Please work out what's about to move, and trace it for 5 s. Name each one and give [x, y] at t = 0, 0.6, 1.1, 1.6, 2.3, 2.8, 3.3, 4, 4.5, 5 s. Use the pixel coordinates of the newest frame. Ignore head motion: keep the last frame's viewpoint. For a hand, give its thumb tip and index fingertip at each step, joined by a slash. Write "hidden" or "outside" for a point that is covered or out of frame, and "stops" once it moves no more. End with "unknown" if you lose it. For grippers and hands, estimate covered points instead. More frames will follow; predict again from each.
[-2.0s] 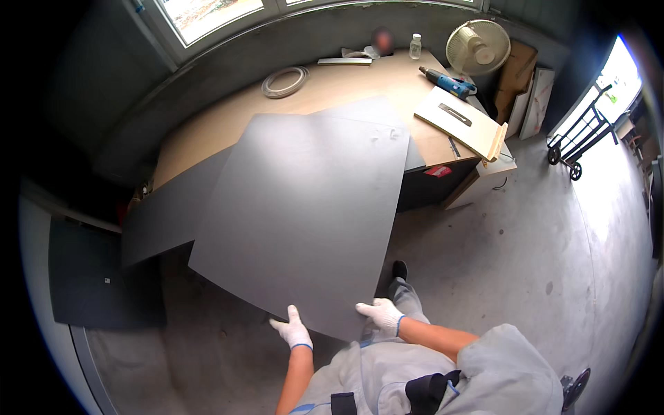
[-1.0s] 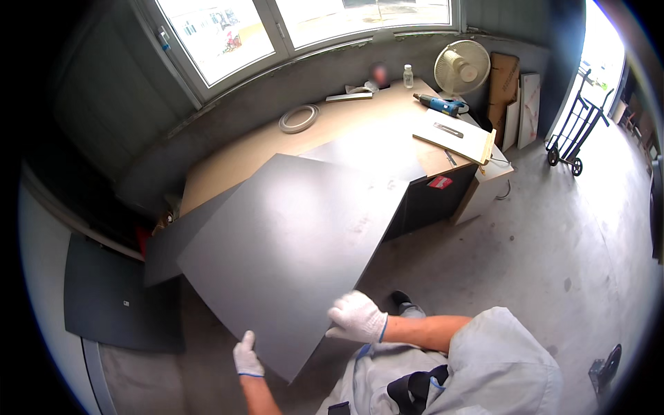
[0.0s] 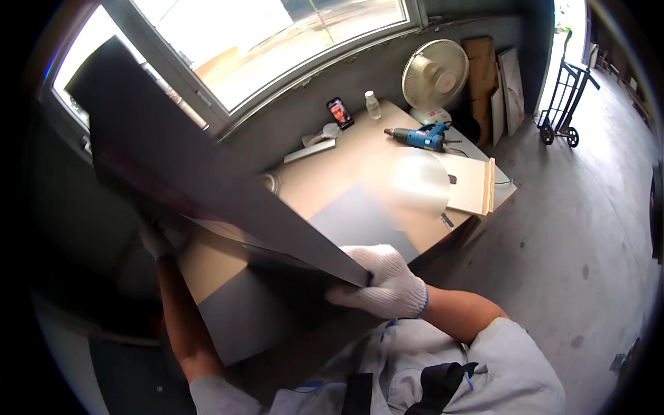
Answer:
large dark gray panel with pink label: [192, 182] [311, 181] [328, 274] [323, 283] [330, 277] stops
flat slotted metal plane blade: hidden hidden hidden hidden [443, 182] [449, 295] [486, 301] [500, 301] [496, 291] [448, 314]
left hand: [147, 215]/[145, 210] [204, 214]/[217, 216] [245, 315]/[253, 322] [268, 315]/[259, 317] [348, 265]/[322, 254] [342, 255]/[329, 247] outside outside [371, 409]/[374, 410] [342, 243]/[323, 232]
right hand: [330, 298]/[319, 261] [406, 218]/[409, 232] [401, 247]/[418, 251] [419, 231]/[430, 232] [443, 190]/[451, 187] [438, 295]/[442, 288] [477, 297]/[481, 294] [493, 298]/[496, 293] [482, 296]/[488, 283] [439, 314]/[454, 302]

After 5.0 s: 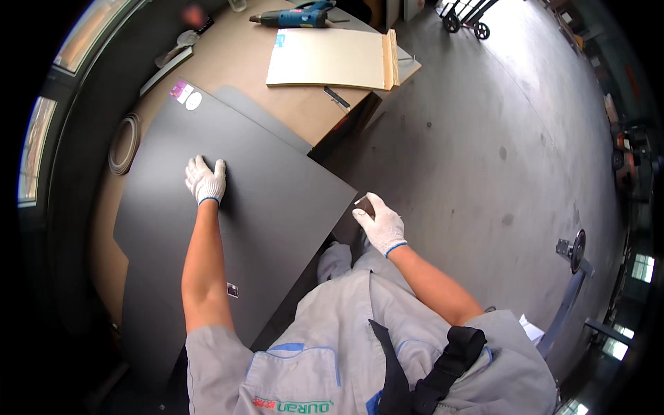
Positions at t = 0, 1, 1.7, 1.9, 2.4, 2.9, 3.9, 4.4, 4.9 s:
flat slotted metal plane blade: [368, 210] [367, 201] [361, 199] [360, 197] [359, 202] [361, 195] [369, 176] [355, 184] [347, 177]
left hand: [222, 160]/[198, 155] [217, 142]/[190, 139] unknown
right hand: [358, 212]/[370, 194] [356, 203]/[361, 190] [351, 204]/[355, 190] [350, 201]/[355, 187] [351, 206]/[355, 191] [360, 201]/[358, 190] [363, 184]/[365, 169] [353, 191]/[350, 172] [349, 185]/[337, 171]

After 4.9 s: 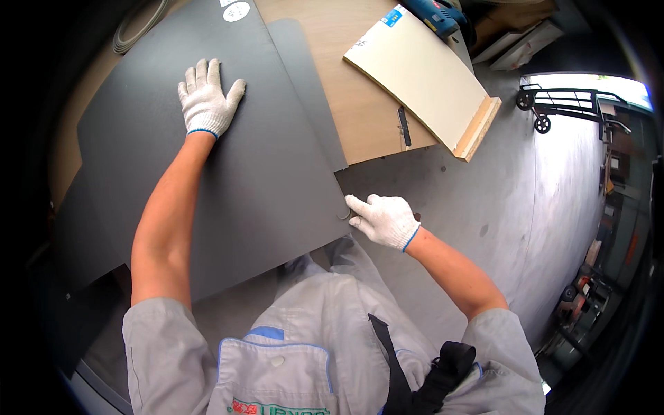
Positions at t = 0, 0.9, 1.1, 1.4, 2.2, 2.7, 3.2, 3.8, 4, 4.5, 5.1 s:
large dark gray panel with pink label: [213, 156] [213, 156] [199, 144] [197, 136] [204, 149] [203, 150] [200, 144] [202, 141] [204, 138] [201, 134] [201, 129]
flat slotted metal plane blade: [356, 212] [334, 163] [320, 136] [317, 119] [329, 181] [322, 151] [311, 106] [305, 77] [304, 67] [296, 34] [291, 8]
thin curled edge-band shaving: [342, 215] [306, 152] [295, 112] [297, 92] [317, 144] [323, 122] [306, 76] [294, 41] [296, 27] outside outside
left hand: [238, 82]/[211, 61] [240, 88]/[213, 63] [241, 91]/[212, 65] [248, 90]/[224, 60] [253, 5]/[238, 7] [252, 8]/[238, 11] [253, 6]/[239, 10] [256, 7]/[240, 11] stops
right hand: [354, 221]/[350, 198] [331, 171]/[329, 149] [318, 144]/[317, 125] [310, 128]/[312, 110] [320, 189]/[325, 168] [314, 159]/[319, 139] [304, 112]/[308, 94] [298, 83]/[303, 69] [294, 74]/[301, 61] [286, 38]/[295, 29] [280, 11]/[289, 4]

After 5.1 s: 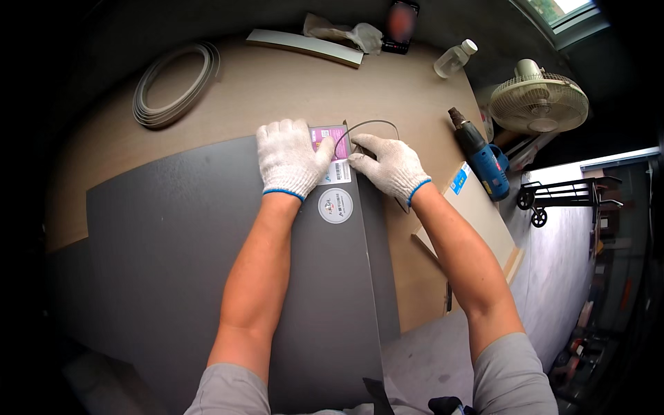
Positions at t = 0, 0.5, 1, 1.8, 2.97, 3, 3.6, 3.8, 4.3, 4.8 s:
large dark gray panel with pink label: [239, 265] [238, 263] [236, 265] [248, 286] [248, 286] [248, 286] [248, 286] [231, 279] [237, 270] [238, 270]
flat slotted metal plane blade: [362, 151] [360, 132] [351, 108] [501, 351] [488, 338] [483, 335] [381, 233] [372, 189] [364, 135] [361, 129]
thin curled edge-band shaving: [386, 122] [384, 119] [367, 108] [489, 382] hidden hidden hidden hidden hidden hidden
left hand: [327, 139]/[302, 132] [345, 148]/[304, 139] [341, 148]/[303, 137] [354, 179]/[344, 137] [97, 309]/[103, 303] [62, 304]/[66, 297] [289, 189]/[278, 168] [321, 131]/[307, 119] [337, 127]/[315, 122] [340, 127]/[314, 124]
right hand: [351, 156]/[356, 141] [350, 135]/[354, 125] [339, 110]/[348, 99] [498, 349]/[506, 341] [491, 361]/[504, 320] [494, 351]/[504, 311] [378, 250]/[395, 222] [366, 197]/[378, 181] [357, 135]/[363, 137] [354, 129]/[363, 131]

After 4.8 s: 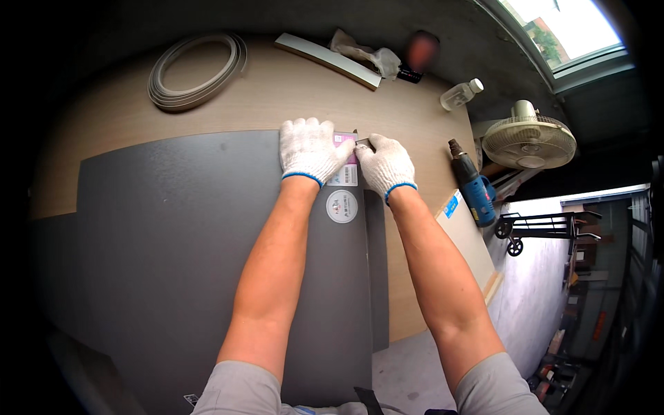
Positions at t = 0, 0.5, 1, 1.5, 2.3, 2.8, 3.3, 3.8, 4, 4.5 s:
large dark gray panel with pink label: [228, 268] [228, 267] [227, 266] [223, 267] [221, 267] [242, 272] stops
flat slotted metal plane blade: [365, 146] [363, 137] [361, 143] [357, 148] [386, 190] [406, 324] [412, 306] [406, 311] stops
narrow black scraper blade: [433, 308] [433, 308] [433, 308] [433, 308] [433, 308] [433, 308] [433, 308] [422, 305] [422, 306] [377, 367]
left hand: [349, 142]/[324, 136] [348, 141]/[325, 136] [345, 141]/[325, 136] [343, 141]/[323, 136] [349, 147]/[318, 134] [358, 248]/[353, 205] [345, 352]/[343, 324] [257, 244]/[221, 213] [265, 240]/[229, 210] [285, 238]/[249, 203]
right hand: [362, 146]/[368, 149] [360, 137]/[366, 139] [358, 142]/[364, 147] [355, 146]/[361, 148] [377, 193]/[390, 183] [391, 325]/[406, 310] [394, 304]/[406, 288] [419, 306]/[424, 303] [420, 309]/[425, 303] [372, 370]/[366, 366]

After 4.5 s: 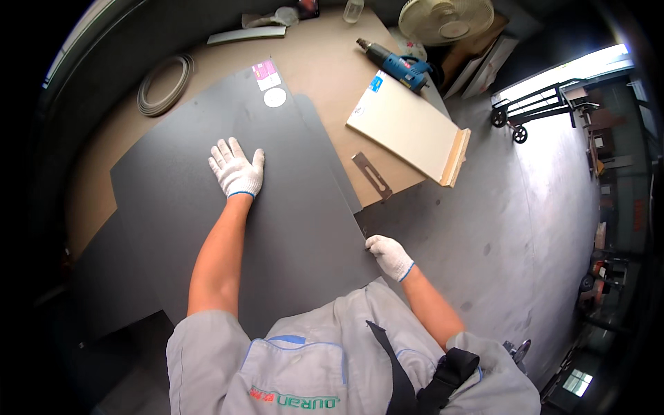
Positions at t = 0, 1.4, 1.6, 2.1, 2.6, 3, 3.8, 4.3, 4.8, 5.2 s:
narrow black scraper blade: [366, 239] [290, 49] [291, 58] [294, 56] [296, 54] [299, 53] hidden hidden [300, 50] [350, 132]
left hand: [258, 152]/[228, 140] [253, 168]/[225, 153] [250, 168]/[223, 153] [249, 156]/[221, 146] [252, 159]/[225, 147] [256, 167]/[228, 153] [253, 157]/[226, 145] [254, 161]/[229, 148] [256, 169]/[230, 153] [253, 160]/[226, 147]
right hand: [370, 248]/[363, 246] [294, 50]/[292, 48] [297, 58]/[294, 56] [349, 162]/[344, 159] [388, 199]/[380, 193] [302, 55]/[302, 54] [373, 231]/[373, 225] [359, 142]/[353, 137] [302, 54]/[298, 52] [350, 170]/[344, 167]

